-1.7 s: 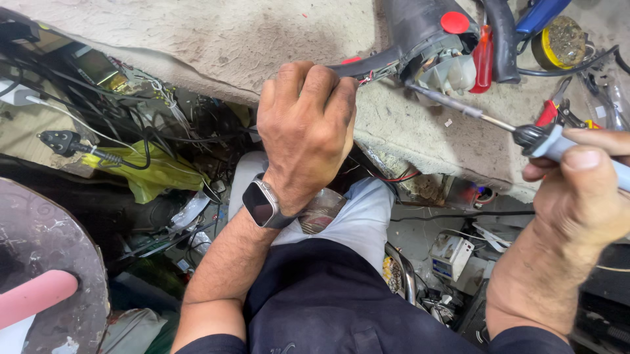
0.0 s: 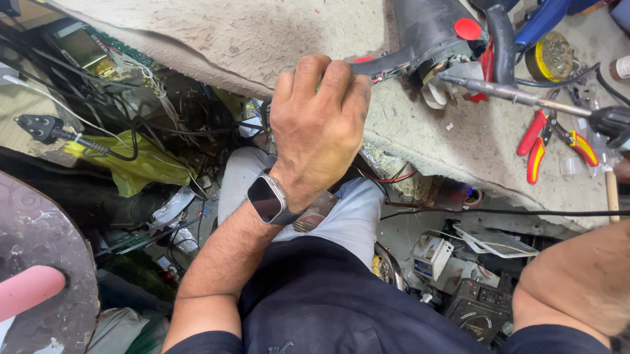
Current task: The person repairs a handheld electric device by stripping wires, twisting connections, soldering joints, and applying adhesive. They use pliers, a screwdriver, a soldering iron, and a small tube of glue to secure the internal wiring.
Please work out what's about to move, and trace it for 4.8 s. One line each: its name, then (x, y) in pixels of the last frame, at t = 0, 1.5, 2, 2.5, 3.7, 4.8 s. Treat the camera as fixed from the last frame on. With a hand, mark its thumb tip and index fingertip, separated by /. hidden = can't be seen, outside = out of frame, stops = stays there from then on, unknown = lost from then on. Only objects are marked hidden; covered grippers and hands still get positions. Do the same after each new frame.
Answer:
dark gray hair dryer with open casing: (418, 49) hidden (393, 61) (415, 60) (423, 50) (424, 51)
light blue soldering iron: (596, 118) (577, 353) (552, 262) hidden (556, 245) (556, 245)
red and yellow wire stripper pliers: (553, 143) (553, 143) (553, 143) (553, 143) hidden (353, 304)
small green circuit board: hidden hidden (311, 113) hidden (325, 99) hidden
right hand: outside/(605, 145) outside (590, 276)/(560, 268) (531, 204)/(542, 186) (550, 208)/(594, 175) outside/(338, 271)

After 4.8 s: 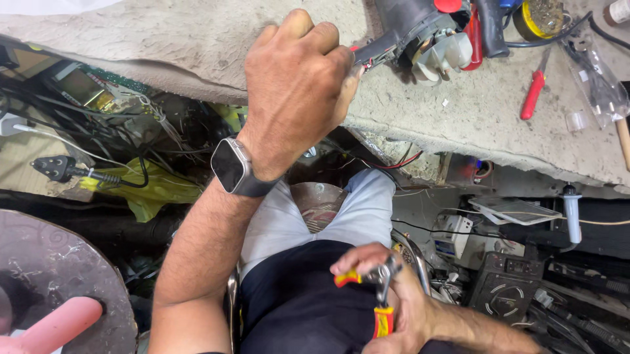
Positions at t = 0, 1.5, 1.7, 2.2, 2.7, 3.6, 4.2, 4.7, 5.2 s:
dark gray hair dryer with open casing: (406, 34) (415, 55) (418, 59) (420, 58) (416, 59) (409, 59) (385, 58) (393, 51) (406, 38)
red and yellow wire stripper pliers: (376, 290) (393, 150) (390, 148) (387, 143) (387, 142) (383, 139) (470, 199) (514, 97) (519, 98)
left hand: (351, 78)/(341, 64) (374, 103)/(363, 95) (367, 104)/(360, 94) (368, 104)/(359, 91) (370, 103)/(361, 89) (369, 103)/(359, 88) (337, 74)/(332, 55) (346, 108)/(336, 100) (235, 151)/(220, 162)
right hand: (370, 351)/(357, 262) (377, 186)/(420, 129) (372, 185)/(415, 129) (370, 179)/(413, 124) (371, 179)/(414, 123) (364, 169)/(405, 117) (437, 219)/(471, 175) (485, 120)/(515, 97) (483, 125)/(534, 85)

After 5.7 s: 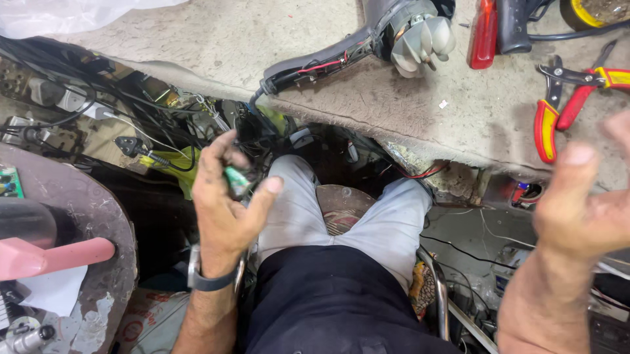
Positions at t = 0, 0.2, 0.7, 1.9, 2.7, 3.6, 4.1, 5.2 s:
dark gray hair dryer with open casing: (372, 39) (372, 39) (372, 39) (368, 17) outside outside (405, 44) (441, 25)
small green circuit board: (236, 180) (382, 187) outside hidden outside stops
left hand: (277, 183)/(241, 144) (404, 268)/(369, 147) (336, 110)/(328, 64) (309, 65)/(311, 57) (305, 76)/(307, 59) (391, 77)/(402, 38) (415, 80)/(424, 43) (448, 96)/(452, 52)
right hand: (534, 168)/(559, 144) (389, 223)/(413, 179) outside (397, 66)/(371, 37) (349, 51)/(348, 20) (383, 90)/(415, 29) (392, 134)/(444, 118) (462, 105)/(481, 103)

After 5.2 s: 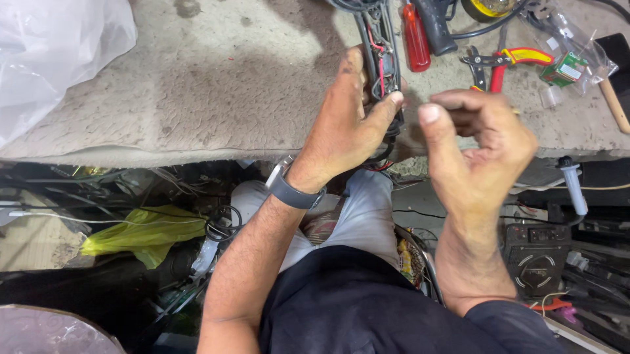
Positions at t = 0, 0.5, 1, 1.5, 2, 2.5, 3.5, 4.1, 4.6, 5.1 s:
dark gray hair dryer with open casing: (376, 39) (380, 45) (382, 49) (382, 40) (369, 27) (367, 30) (363, 50) (350, 69) (372, 78) (382, 85)
left hand: (394, 98)/(387, 58) (388, 102)/(384, 53) (383, 109)/(377, 58) (397, 103)/(384, 48) (390, 109)/(354, 35) (393, 103)/(362, 30) (366, 99)/(360, 34) (368, 103)/(363, 46) (383, 104)/(375, 40) (384, 119)/(382, 49)
right hand: (418, 110)/(432, 104) (383, 99)/(396, 102) (383, 95)/(410, 96) (405, 92)/(417, 80) (391, 84)/(397, 73) (393, 86)/(394, 73) (388, 91)/(383, 78) (378, 89)/(375, 78) (372, 173)/(381, 159) (378, 171)/(362, 172)

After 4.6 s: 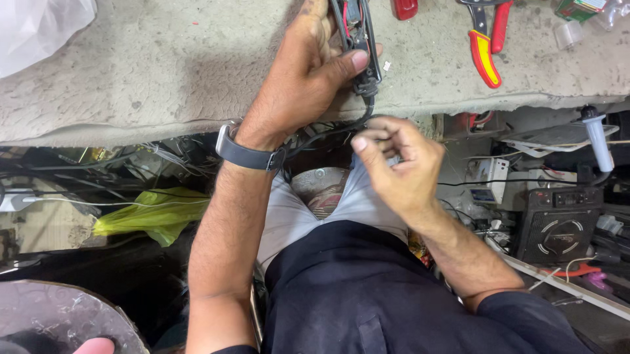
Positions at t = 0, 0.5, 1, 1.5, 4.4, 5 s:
dark gray hair dryer with open casing: (356, 29) (367, 38) (369, 35) (342, 7) (368, 21) (368, 21)
left hand: (368, 56)/outside (372, 75)/outside (372, 80)/outside (363, 72)/outside unknown
right hand: (364, 136)/(374, 120) (372, 134)/(357, 137) (392, 132)/(380, 161) (409, 129)/(405, 126) outside/(406, 1) (444, 92)/(430, 73)

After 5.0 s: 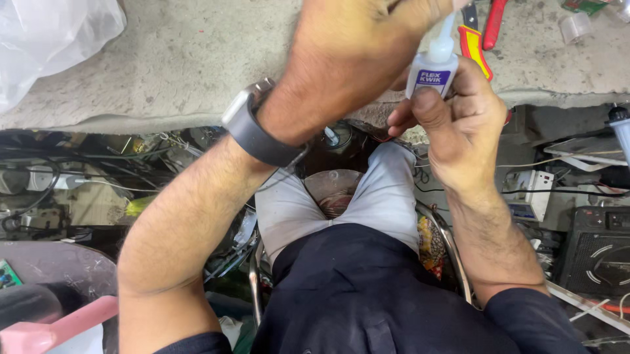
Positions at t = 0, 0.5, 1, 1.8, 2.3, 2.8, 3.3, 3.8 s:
small white glue bottle: (433, 69) (446, 81) (384, 72) (377, 71) (378, 69) (375, 70) (415, 61) (413, 72)
left hand: (404, 6)/(413, 0) (283, 27)/(271, 27) (262, 44)/(254, 22) (254, 36)/(241, 16) (246, 38)/(239, 19) (248, 36)/(239, 25) (248, 41)/(243, 22) (253, 41)/(250, 16)
right hand: (421, 96)/(415, 78) (433, 94)/(449, 72) (393, 80)/(388, 53) (399, 72)/(380, 55) (407, 66)/(383, 50) (400, 68)/(378, 51) (407, 77)/(420, 47) (409, 88)/(427, 62)

